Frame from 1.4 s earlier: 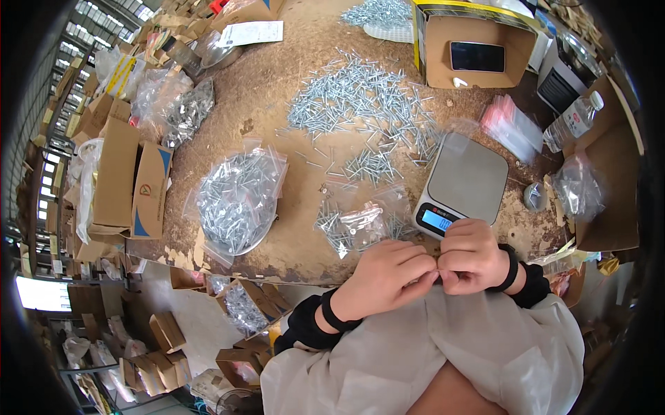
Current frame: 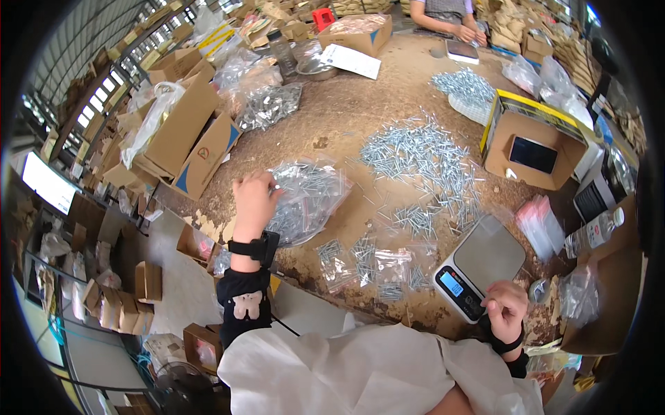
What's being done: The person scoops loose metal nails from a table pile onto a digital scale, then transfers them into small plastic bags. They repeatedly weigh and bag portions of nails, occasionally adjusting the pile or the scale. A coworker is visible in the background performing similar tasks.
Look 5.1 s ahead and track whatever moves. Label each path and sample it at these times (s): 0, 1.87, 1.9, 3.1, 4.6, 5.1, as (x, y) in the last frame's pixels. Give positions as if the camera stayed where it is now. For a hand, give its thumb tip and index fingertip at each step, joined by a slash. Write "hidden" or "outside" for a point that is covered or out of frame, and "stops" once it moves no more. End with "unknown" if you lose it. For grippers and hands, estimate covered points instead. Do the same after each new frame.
small clear plastic bag of nails: hidden (494, 264) (495, 263) (496, 277) (492, 280) (490, 285)
left hand: (279, 193)/(271, 189) (489, 301)/(491, 289) (489, 299)/(492, 289) (502, 299)/(494, 298) (489, 259)/(487, 261) (489, 264)/(493, 259)
right hand: (484, 302)/(486, 306) (504, 289)/(506, 290) (505, 289)/(506, 289) (503, 298)/(502, 304) (495, 291)/(500, 275) (492, 290)/(499, 274)

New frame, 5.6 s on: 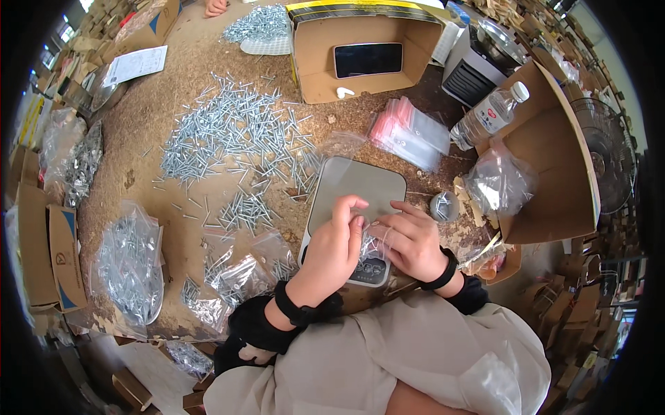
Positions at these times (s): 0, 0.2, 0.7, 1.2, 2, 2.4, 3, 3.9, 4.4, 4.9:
small clear plastic bag of nails: (373, 242) (366, 230) (364, 217) (371, 220) (363, 213) stops
smartphone: (368, 59) (368, 59) (368, 59) (368, 59) (358, 61) (362, 67) (370, 67) (351, 54) stops
left hand: (360, 218)/(360, 204) (341, 206)/(342, 192) (344, 208)/(339, 192) (354, 219)/(352, 208) (356, 234)/(354, 227) (364, 244)/(365, 238) (371, 254)/(376, 247) (370, 263)/(375, 255) stops
right hand: (375, 243)/(372, 230) (378, 240)/(380, 227) (396, 228)/(397, 218) (418, 208)/(421, 197) (375, 72)/(365, 44) (378, 65)/(372, 50) (379, 73)/(378, 57) (354, 79)/(353, 62) (351, 77)/(351, 64) (354, 72)/(355, 62)

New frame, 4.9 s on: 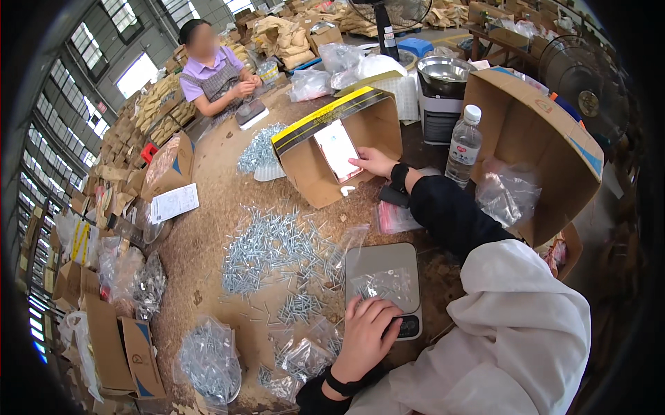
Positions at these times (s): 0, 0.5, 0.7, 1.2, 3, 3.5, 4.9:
left hand: (399, 321)/(398, 314) (398, 321)/(397, 314) (398, 321)/(397, 315) (400, 320)/(399, 314) (408, 330)/(408, 321) stops
right hand: (347, 167)/(345, 156) (338, 182)/(346, 141) (337, 182)/(346, 142) (344, 157)/(342, 152) (344, 157)/(344, 156) (345, 158)/(343, 156) (348, 170)/(344, 155)

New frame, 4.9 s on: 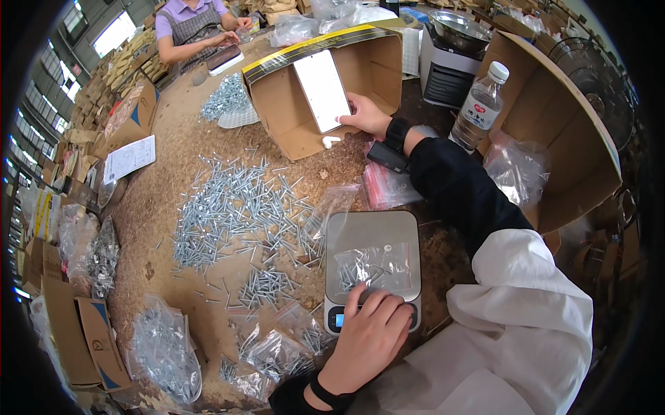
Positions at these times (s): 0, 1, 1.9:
smartphone: (323, 91) (308, 95) (308, 99)

